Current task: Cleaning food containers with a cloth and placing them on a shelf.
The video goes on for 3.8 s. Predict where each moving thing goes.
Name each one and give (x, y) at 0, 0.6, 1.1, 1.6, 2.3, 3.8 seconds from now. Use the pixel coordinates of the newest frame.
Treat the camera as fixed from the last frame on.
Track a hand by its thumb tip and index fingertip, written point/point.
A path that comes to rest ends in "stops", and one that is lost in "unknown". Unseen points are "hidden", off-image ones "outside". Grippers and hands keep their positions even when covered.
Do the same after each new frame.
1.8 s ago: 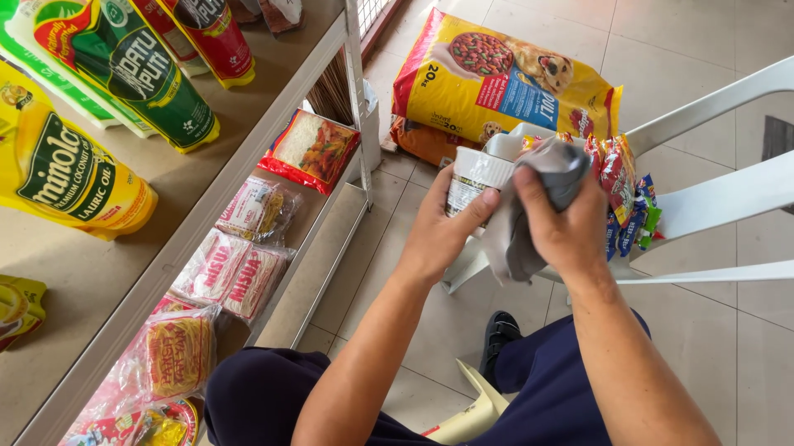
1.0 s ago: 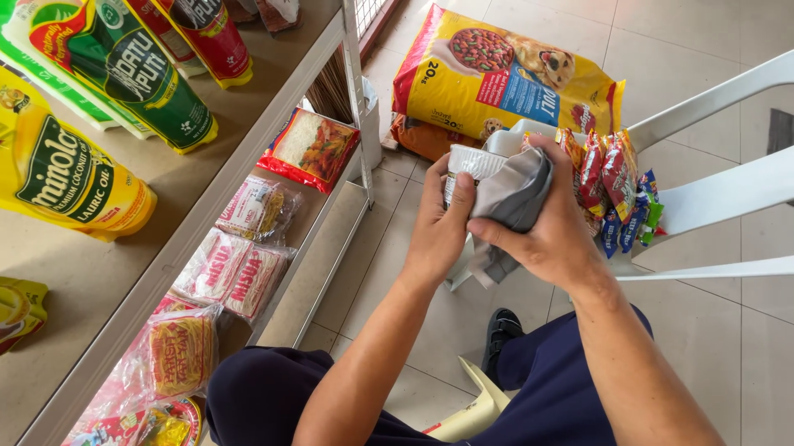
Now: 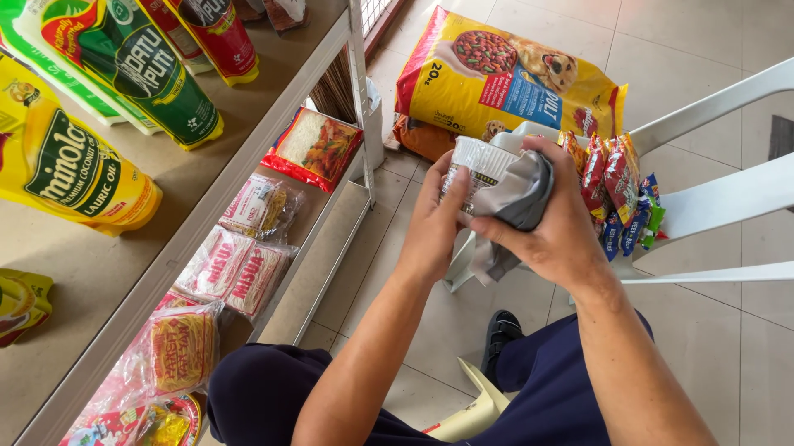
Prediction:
white instant noodle cup: (479, 180) (476, 183) (483, 184) (487, 182) (490, 191) (476, 172)
gray cleaning cloth: (515, 203) (515, 206) (521, 208) (516, 209) (542, 204) (509, 193)
left hand: (462, 173)/(466, 151) (481, 184)/(468, 153) (469, 174)/(466, 146) (467, 177)/(483, 165) (478, 182)/(478, 157) (464, 173)/(464, 154)
right hand: (483, 200)/(528, 146) (487, 206)/(525, 154) (493, 203)/(528, 159) (480, 210)/(529, 153) (516, 182)/(546, 158) (483, 206)/(548, 125)

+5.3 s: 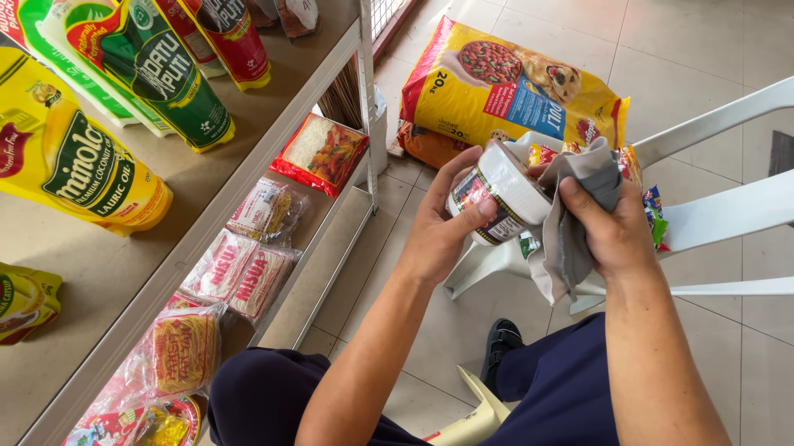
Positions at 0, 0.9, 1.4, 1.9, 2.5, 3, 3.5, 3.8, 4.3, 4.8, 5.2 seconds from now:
white instant noodle cup: (496, 195) (480, 213) (505, 231) (480, 214) (480, 213) (476, 208) (482, 224) (485, 221) (477, 219) (481, 228) (469, 226)
gray cleaning cloth: (571, 211) (524, 194) (551, 198) (529, 220) (521, 231) (477, 257) (514, 206) (526, 228) (496, 254) (531, 231) (482, 254)
left hand: (490, 203)/(477, 152) (464, 179)/(480, 169) (493, 192)/(504, 188) (461, 173)/(479, 174) (456, 173)/(474, 175) (450, 178)/(466, 178) (467, 186)/(479, 183) (468, 187)/(478, 185) (455, 179)/(470, 182) (461, 174)/(490, 184) (463, 185)/(487, 190)
right hand: (561, 188)/(549, 173) (517, 203)/(544, 140) (538, 197)/(556, 145) (520, 205)/(539, 152) (516, 219)/(524, 178) (478, 248)/(497, 201) (514, 208)/(526, 166) (526, 210)/(534, 168) (500, 258)/(504, 208) (534, 205)/(528, 162) (472, 256)/(479, 188)

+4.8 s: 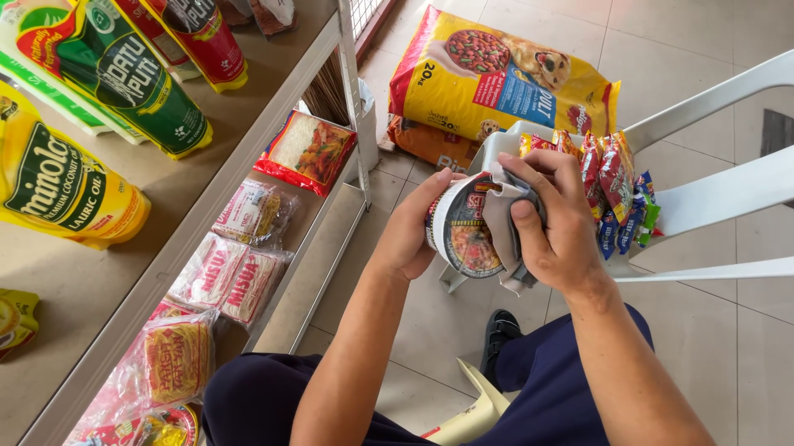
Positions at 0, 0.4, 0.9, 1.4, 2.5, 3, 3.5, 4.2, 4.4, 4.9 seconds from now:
white instant noodle cup: (465, 224) (454, 222) (471, 214) (468, 216) (478, 229) (509, 225) (488, 225) (483, 218) (511, 214) (471, 213)
gray cleaning cloth: (514, 225) (463, 253) (528, 245) (479, 262) (484, 272) (558, 236) (514, 254) (507, 256) (559, 233) (480, 262)
left hand: (442, 170)/(473, 178) (446, 181)/(471, 185) (438, 173)/(460, 167) (448, 175)/(483, 196) (471, 196)/(497, 195) (502, 213)/(493, 183) (477, 193)/(500, 216) (466, 186)/(493, 208) (495, 210)/(495, 187) (463, 183)/(493, 191)
right hand: (514, 199)/(508, 155) (452, 255)/(457, 185) (539, 185)/(519, 194) (455, 245)/(472, 208) (477, 239)/(494, 222) (568, 157)/(536, 171) (531, 209)/(520, 202) (515, 214)/(510, 204) (580, 159)/(543, 171) (470, 232)/(477, 215)

